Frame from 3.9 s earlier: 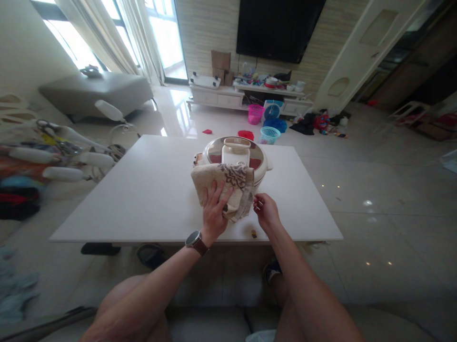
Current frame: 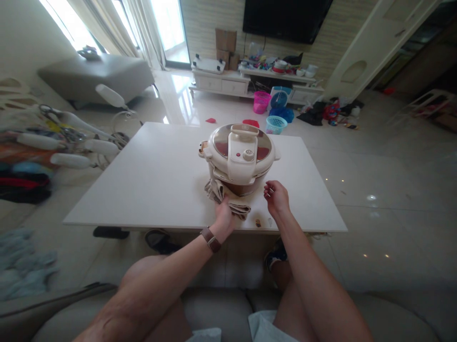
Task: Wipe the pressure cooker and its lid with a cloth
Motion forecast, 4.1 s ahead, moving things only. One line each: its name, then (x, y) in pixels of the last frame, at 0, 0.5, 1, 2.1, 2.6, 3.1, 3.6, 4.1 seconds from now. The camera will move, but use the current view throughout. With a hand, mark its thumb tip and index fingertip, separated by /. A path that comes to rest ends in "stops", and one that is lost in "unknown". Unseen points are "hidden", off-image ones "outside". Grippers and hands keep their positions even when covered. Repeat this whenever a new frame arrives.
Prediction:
beige patterned cloth: hidden (245, 211) (249, 214) (249, 148) (276, 145) (265, 166) (270, 169) (267, 183)
right hand: (268, 183)/(269, 184) (257, 189)/(257, 195) (260, 205)/(254, 202) (259, 158)/(251, 149) (270, 149)/(274, 139) (252, 187)/(262, 168) (260, 183)/(267, 170) (255, 187)/(257, 184)

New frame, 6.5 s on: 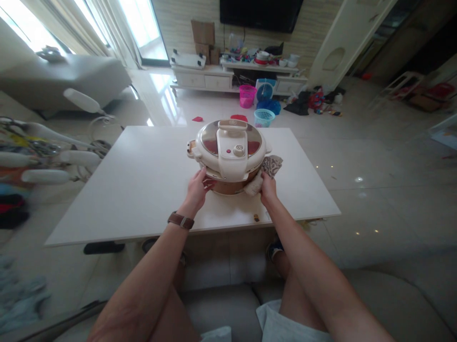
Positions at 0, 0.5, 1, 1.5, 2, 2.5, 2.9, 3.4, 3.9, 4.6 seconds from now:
beige patterned cloth: (265, 173) (266, 173) (262, 184) (260, 178) (263, 174) (270, 166) (235, 167) (267, 163) (268, 166) (267, 167)
left hand: (207, 165)/(209, 173) (208, 165)/(208, 173) (207, 164)/(209, 173) (207, 164)/(208, 173) (226, 177)/(227, 184) (213, 173)/(216, 181) (216, 174)/(217, 180) (215, 170)/(217, 182) (223, 175)/(220, 181) (229, 178)/(222, 180)
right hand: (261, 173)/(260, 171) (262, 174)/(261, 171) (268, 179)/(265, 175) (254, 182)/(254, 177) (255, 177)/(255, 174) (264, 169)/(263, 166) (235, 190)/(228, 171) (254, 176)/(256, 171) (259, 172)/(261, 168) (258, 173)/(259, 169)

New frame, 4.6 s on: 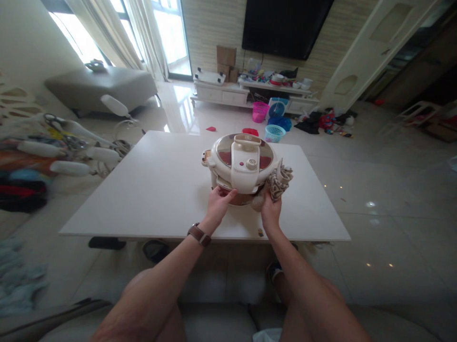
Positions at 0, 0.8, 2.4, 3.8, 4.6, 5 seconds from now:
cream and brown pressure cooker: (242, 168) (242, 169) (233, 173) (239, 161) stops
beige patterned cloth: (277, 182) (282, 182) hidden (267, 186) (237, 216) (221, 214)
left hand: (239, 189)/(232, 190) (241, 193)/(233, 187) (211, 188)/(204, 171) (229, 184)/(216, 165) (227, 205)/(221, 201) (229, 211)/(231, 211)
right hand: (267, 188)/(269, 183) (277, 184)/(277, 182) unknown

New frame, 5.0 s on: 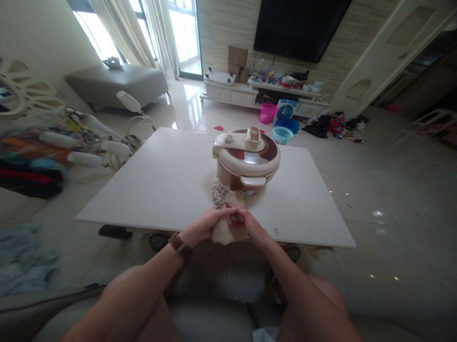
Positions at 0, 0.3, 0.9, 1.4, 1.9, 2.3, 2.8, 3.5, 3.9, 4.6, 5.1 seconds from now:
beige patterned cloth: (228, 211) (219, 200) (231, 158) (226, 154) (226, 153) (242, 170) (214, 166) (217, 182) (237, 198) (209, 176) (221, 181)
left hand: (236, 208)/(237, 209) (212, 197)/(218, 194) (244, 182)/(246, 159) (235, 171)/(235, 151) (233, 171)/(232, 151) (246, 188)/(261, 171) (227, 172)/(218, 163) (225, 181)/(223, 178) (236, 192)/(241, 189) (205, 171)/(211, 166) (224, 177)/(224, 174)
right hand: (238, 205)/(228, 207) (248, 203)/(242, 201) (269, 194)/(266, 193) (269, 194)/(266, 194) (301, 190)/(304, 187) (266, 188)/(265, 189) (266, 189)/(264, 190) (267, 187)/(267, 187) (271, 187)/(271, 186) (271, 188)/(271, 187) (268, 188)/(267, 188)

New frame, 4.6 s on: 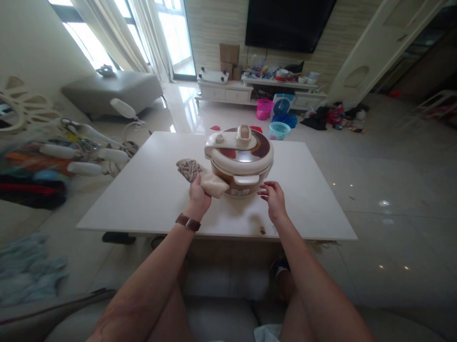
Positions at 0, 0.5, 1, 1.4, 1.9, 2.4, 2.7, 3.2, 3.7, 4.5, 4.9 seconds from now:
beige patterned cloth: (202, 178) (215, 181) (217, 183) (211, 179) (216, 182) (206, 177) (213, 171) (208, 175) (205, 171) (228, 165) (227, 168)
left hand: (198, 172)/(204, 167) (218, 177)/(218, 174) (227, 183)/(225, 179) (218, 177)/(217, 174) (224, 182)/(221, 177) (209, 175)/(210, 172) (233, 181)/(220, 166) (224, 179)/(212, 169) (217, 172)/(209, 166) (242, 183)/(247, 164) (238, 185)/(245, 165)
right hand: (265, 185)/(265, 184) (262, 185)/(261, 185) (249, 182)/(250, 185) (245, 178)/(242, 186) (244, 177)/(243, 185) (242, 185)/(239, 193) (254, 183)/(250, 193) (258, 184)/(253, 191) (261, 185)/(257, 190) (264, 186)/(261, 190) (266, 187)/(262, 190)

